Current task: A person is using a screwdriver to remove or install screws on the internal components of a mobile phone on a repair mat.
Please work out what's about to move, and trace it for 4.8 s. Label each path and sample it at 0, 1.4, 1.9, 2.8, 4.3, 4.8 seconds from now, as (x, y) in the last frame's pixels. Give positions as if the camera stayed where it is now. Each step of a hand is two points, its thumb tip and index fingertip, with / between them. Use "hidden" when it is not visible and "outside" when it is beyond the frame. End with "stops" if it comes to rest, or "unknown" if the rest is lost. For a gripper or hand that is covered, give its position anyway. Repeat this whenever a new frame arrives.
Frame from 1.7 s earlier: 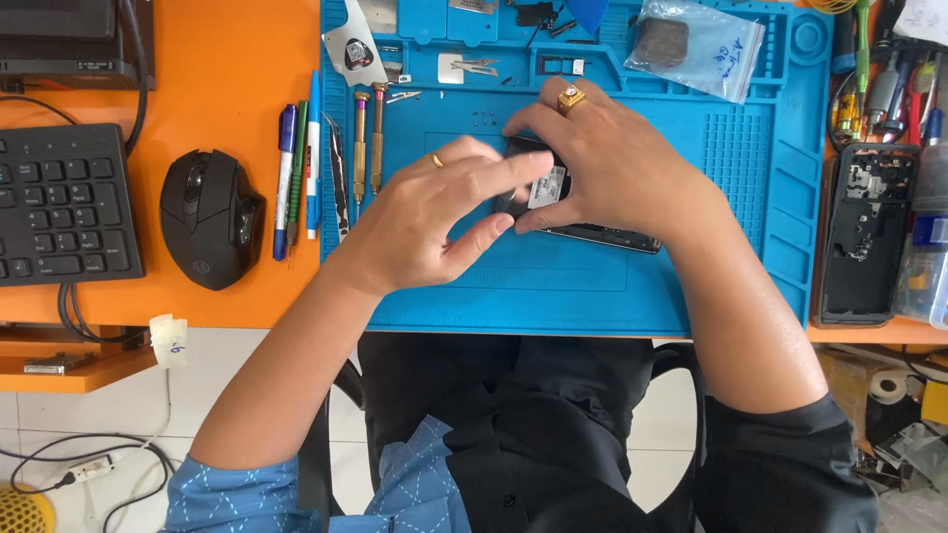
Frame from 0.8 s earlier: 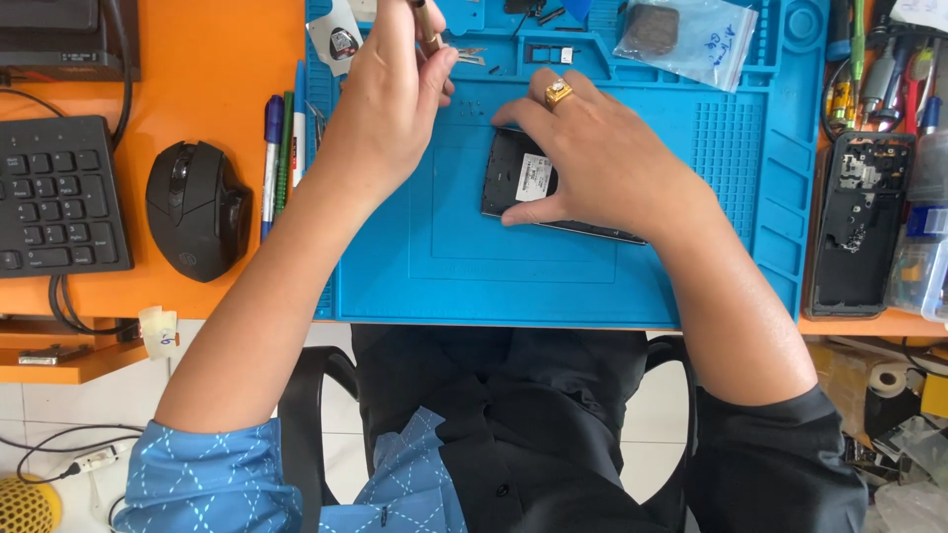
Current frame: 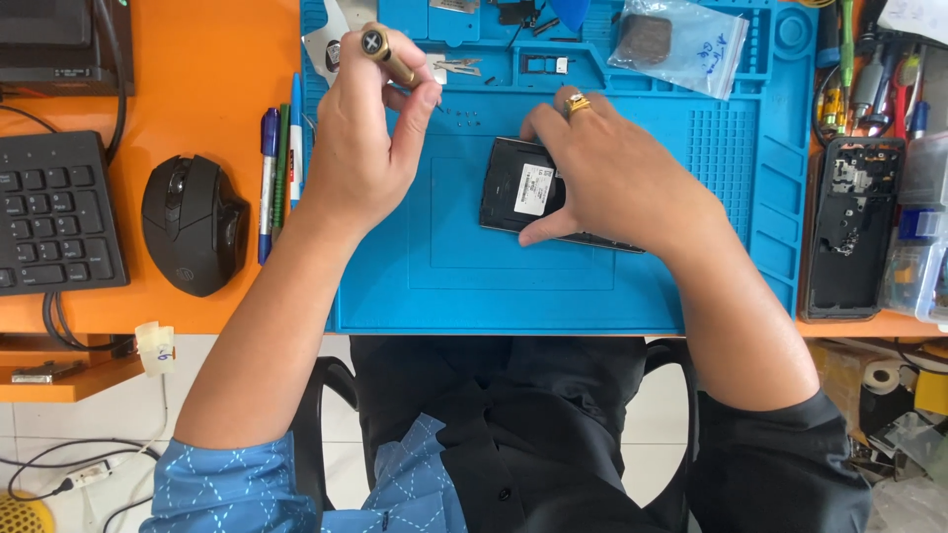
black smartphone with back cover off: (564, 195) (523, 132) (522, 175) (528, 214) stops
brass precision screwdriver with cross-marked cap: (397, 65) (431, 95) (427, 96) (465, 109) (514, 158) (516, 158)
left hand: (430, 81)/(420, 72) (492, 156)/(435, 130) (487, 137)/(432, 131) (495, 160)/(474, 49) (517, 179)/(534, 131) (515, 176)/(534, 127)
right hand: (526, 246)/(535, 143) (555, 124)/(565, 34) (556, 124)/(545, 119) (544, 195)/(546, 149) (520, 175)/(543, 171) (522, 177)/(537, 169)

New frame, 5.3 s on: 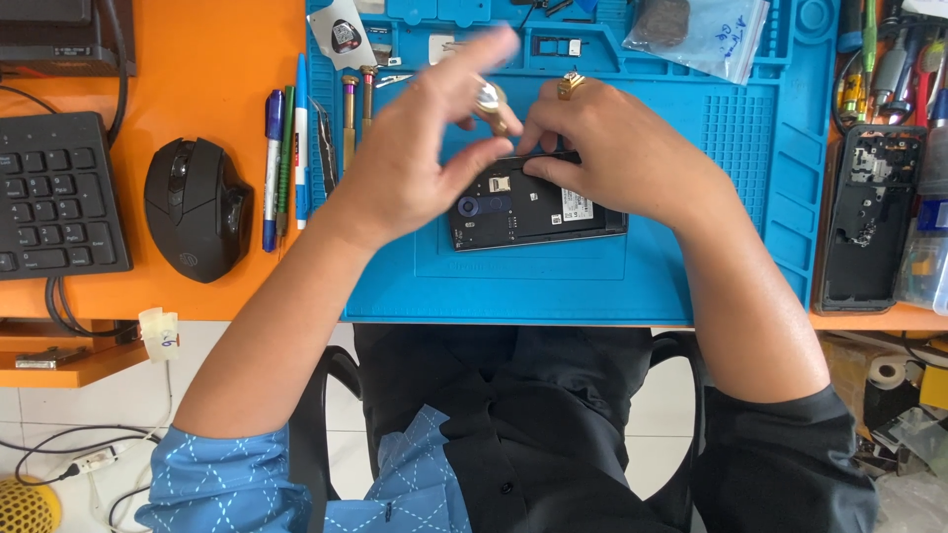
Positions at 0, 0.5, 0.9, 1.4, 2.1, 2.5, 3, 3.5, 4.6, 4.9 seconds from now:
brass precision screwdriver with cross-marked cap: (492, 110) (428, 48) (394, 42) (385, 23) (384, 25) (349, 6) (381, 32) (419, 47) (487, 98) (488, 99)
left hand: (515, 147)/(501, 48) (455, 71)/(445, 58) (429, 59)/(423, 50) (422, 39)/(408, 32) (422, 37)/(409, 34) (375, 17)/(374, 0) (422, 43)/(409, 36) (455, 76)/outside (486, 119)/(509, 53) (490, 126)/(515, 60)
right hand: (532, 169)/(530, 156) (533, 165)/(528, 154) (533, 166)/(530, 155) (532, 167)/(529, 154) (530, 168)/(529, 153) (531, 166)/(530, 155) (530, 167)/(529, 156) (550, 162)/(543, 145) (542, 158)/(527, 136) (542, 158)/(530, 135)

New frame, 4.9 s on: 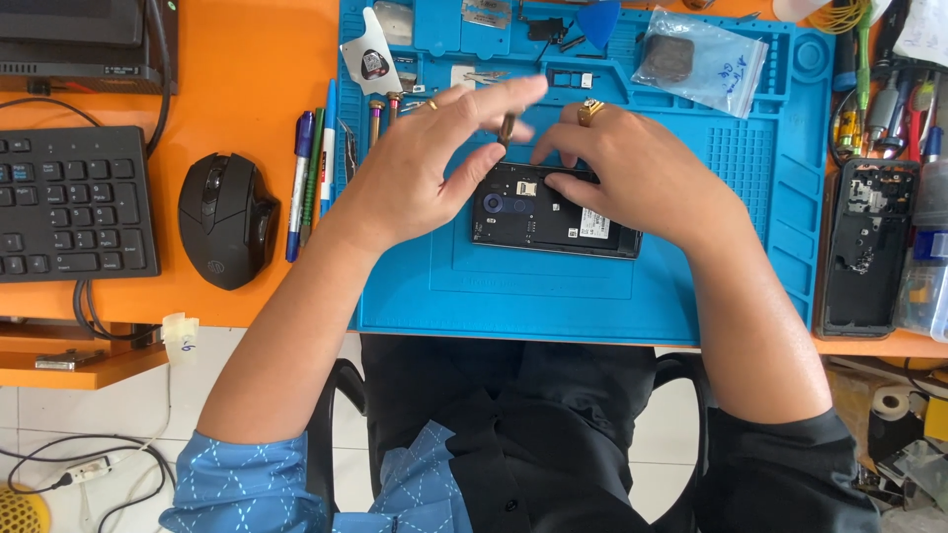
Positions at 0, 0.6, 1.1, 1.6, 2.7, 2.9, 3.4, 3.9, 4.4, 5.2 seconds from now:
brass precision screwdriver with cross-marked cap: (507, 126) (504, 128) (437, 67) (438, 67) (421, 65) (459, 89) (494, 133) (506, 155) (523, 156) (520, 154)
left hand: (507, 150)/(534, 92) (515, 151)/(528, 88) (458, 89)/(452, 62) (460, 92)/(457, 72) (445, 81)/(438, 58) (485, 120)/(465, 55) (510, 171)/(504, 96) (521, 187)/(524, 127) (524, 180)/(543, 127) (521, 178)/(540, 127)

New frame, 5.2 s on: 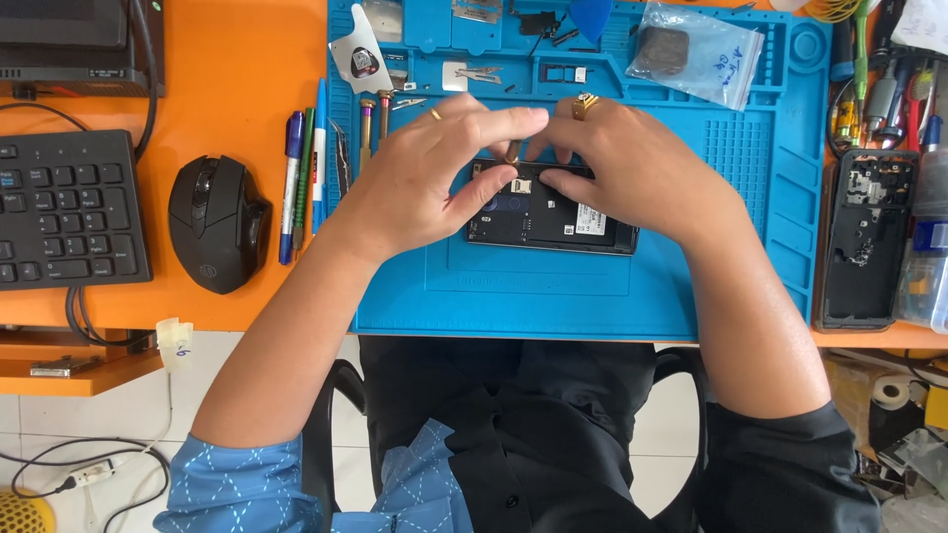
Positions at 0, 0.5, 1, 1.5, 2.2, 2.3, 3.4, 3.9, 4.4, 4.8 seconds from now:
brass precision screwdriver with cross-marked cap: (512, 150) (508, 144) (425, 62) (436, 69) (462, 86) (465, 89) (492, 121) (469, 90) (419, 63) (407, 59)
left hand: (515, 174)/(532, 122) (514, 176)/(525, 110) (449, 88)/(439, 63) (457, 97)/(453, 77) (481, 127)/(464, 47) (483, 129)/(461, 40) (489, 141)/(513, 91) (489, 136)/(461, 38) (445, 86)/(438, 74) (435, 78)/(426, 60)

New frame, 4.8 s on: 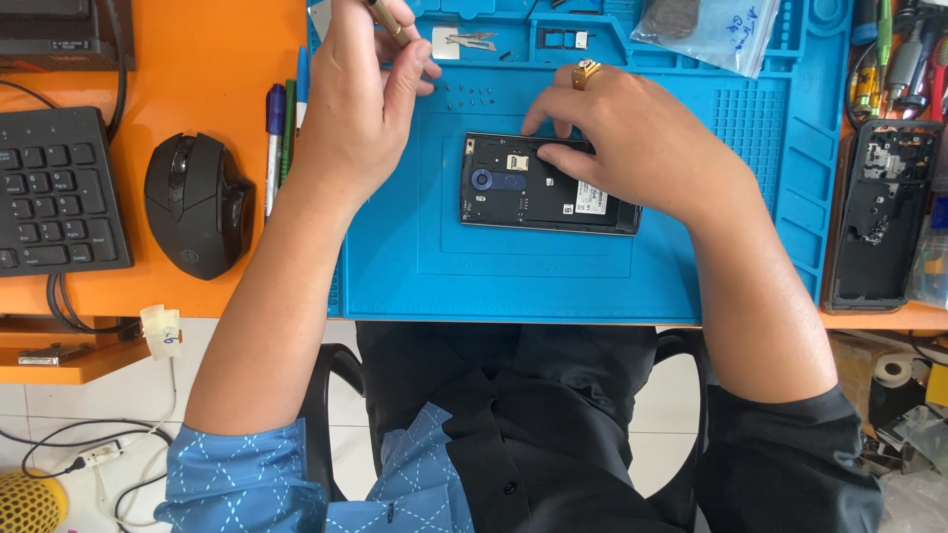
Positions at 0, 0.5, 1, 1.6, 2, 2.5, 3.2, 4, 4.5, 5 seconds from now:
brass precision screwdriver with cross-marked cap: (391, 22) (477, 95) (524, 150) (534, 162) (530, 153) (534, 166) (542, 170) (545, 179) (545, 173) (516, 129)
left hand: (423, 44)/(412, 24) (504, 137)/(484, 36) (532, 186)/(544, 116) (534, 191)/(560, 134) (532, 186)/(550, 123) (531, 187)/(561, 136) (536, 185)/(577, 144) (543, 193)/(575, 151) (538, 186)/(572, 138) (528, 171)/(525, 74)
right hand: (547, 153)/(533, 127) (550, 153)/(533, 130) (542, 147)/(548, 140) (540, 144)/(538, 144) (537, 149)/(548, 151) (549, 149)/(539, 142) (554, 157)/(551, 151) (563, 141)/(550, 141) (555, 144)/(538, 138) (546, 153)/(540, 138)

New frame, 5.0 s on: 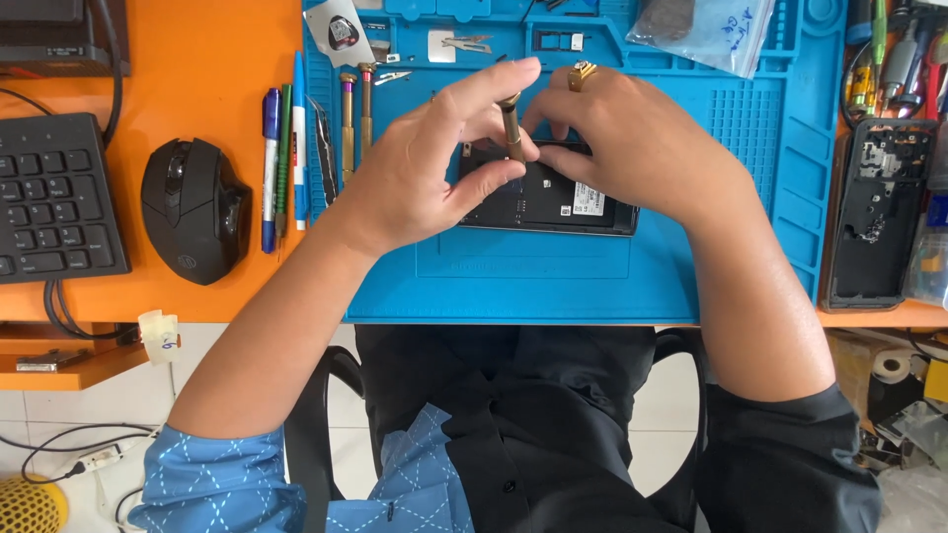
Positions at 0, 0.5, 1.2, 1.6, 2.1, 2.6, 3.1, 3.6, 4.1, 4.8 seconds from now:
brass precision screwdriver with cross-marked cap: (512, 130) (410, 33) (427, 54) (533, 170) (543, 199) (536, 190) (534, 183) (545, 210) (547, 207) (549, 203)
left hand: (525, 172)/(522, 76) (435, 58)/(417, 3) (454, 76)/(441, 36) (531, 209)/(555, 140) (533, 222)/(574, 179) (535, 222)/(567, 164) (533, 216)/(564, 155) (543, 223)/(575, 195) (554, 221)/(572, 193) (545, 212)/(587, 180)
right hand: (543, 154)/(537, 139) (544, 155)/(530, 129) (544, 156)/(529, 129) (554, 143)/(538, 143) (550, 146)/(534, 139) (562, 147)/(532, 137) (554, 142)/(534, 139) (546, 153)/(531, 140) (541, 153)/(531, 137) (553, 147)/(533, 141)

